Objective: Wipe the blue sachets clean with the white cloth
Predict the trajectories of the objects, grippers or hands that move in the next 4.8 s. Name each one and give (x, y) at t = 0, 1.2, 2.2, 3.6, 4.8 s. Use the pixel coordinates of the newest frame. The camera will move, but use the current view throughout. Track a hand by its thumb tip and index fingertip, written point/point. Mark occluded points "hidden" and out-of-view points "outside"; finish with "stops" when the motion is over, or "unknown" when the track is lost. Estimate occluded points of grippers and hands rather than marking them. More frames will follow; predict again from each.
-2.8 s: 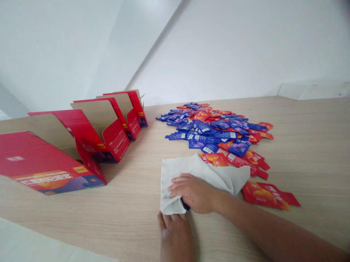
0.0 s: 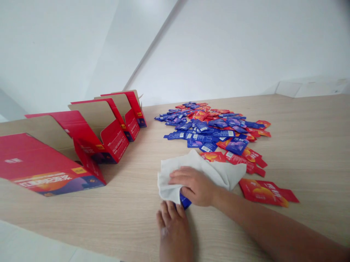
white cloth: (196, 174) (200, 171) (192, 177) (195, 173) (203, 169)
right hand: (180, 189)/(169, 185) (178, 185)/(170, 180) (179, 194)/(167, 189) (176, 193)/(172, 190) (176, 182)/(175, 182)

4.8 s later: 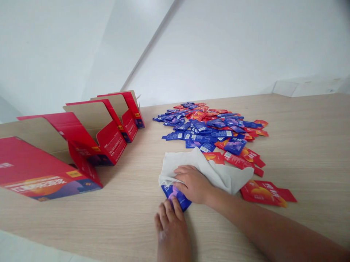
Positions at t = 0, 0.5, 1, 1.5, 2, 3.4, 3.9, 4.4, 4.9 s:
white cloth: (201, 170) (196, 174) (191, 177) (199, 171) (196, 172) (198, 172) (193, 176) (199, 172) (199, 172)
right hand: (174, 184)/(173, 183) (172, 194)/(171, 193) (175, 199)/(171, 196) (174, 188)/(172, 187) (172, 191)/(173, 190) (173, 189)/(172, 188) (175, 198)/(171, 197) (176, 190)/(171, 186) (174, 190)/(172, 189)

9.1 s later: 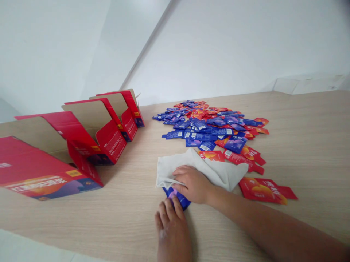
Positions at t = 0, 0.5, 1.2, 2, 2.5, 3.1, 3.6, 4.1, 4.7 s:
white cloth: (197, 170) (193, 172) (191, 174) (195, 170) (190, 175) (191, 176) (199, 167) (199, 167) (195, 169)
right hand: (172, 187)/(173, 186) (171, 190)/(174, 190) (172, 194)/(173, 192) (171, 188)/(174, 188) (172, 197)/(174, 195) (173, 196)/(173, 194) (174, 184)/(176, 184) (174, 183)/(176, 182) (173, 187)/(175, 185)

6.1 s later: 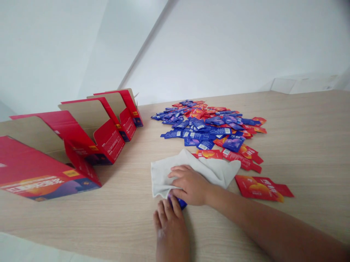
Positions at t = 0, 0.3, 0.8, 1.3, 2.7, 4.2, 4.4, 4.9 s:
white cloth: (190, 172) (198, 165) (192, 171) (193, 172) (196, 169) (197, 168) (190, 175) (198, 167)
right hand: (171, 194)/(173, 191) (173, 180)/(175, 180) (171, 191)/(173, 189) (173, 191)/(172, 188) (174, 187)/(173, 184) (174, 185)/(173, 182) (172, 197)/(172, 193) (174, 184)/(174, 182)

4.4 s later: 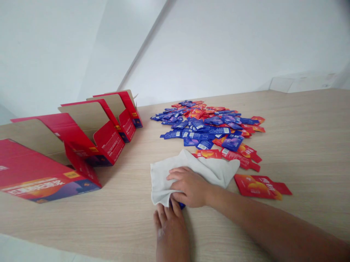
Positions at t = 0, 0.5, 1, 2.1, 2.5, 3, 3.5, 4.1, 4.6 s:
white cloth: (189, 175) (197, 167) (196, 167) (192, 171) (198, 166) (190, 173) (190, 174) (190, 174) (194, 170)
right hand: (172, 197)/(172, 193) (173, 184)/(174, 182) (172, 183)/(175, 183) (173, 192)/(172, 189) (173, 182)/(175, 181) (172, 195)/(172, 191) (172, 194)/(171, 190) (172, 195)/(172, 191) (173, 188)/(171, 186)

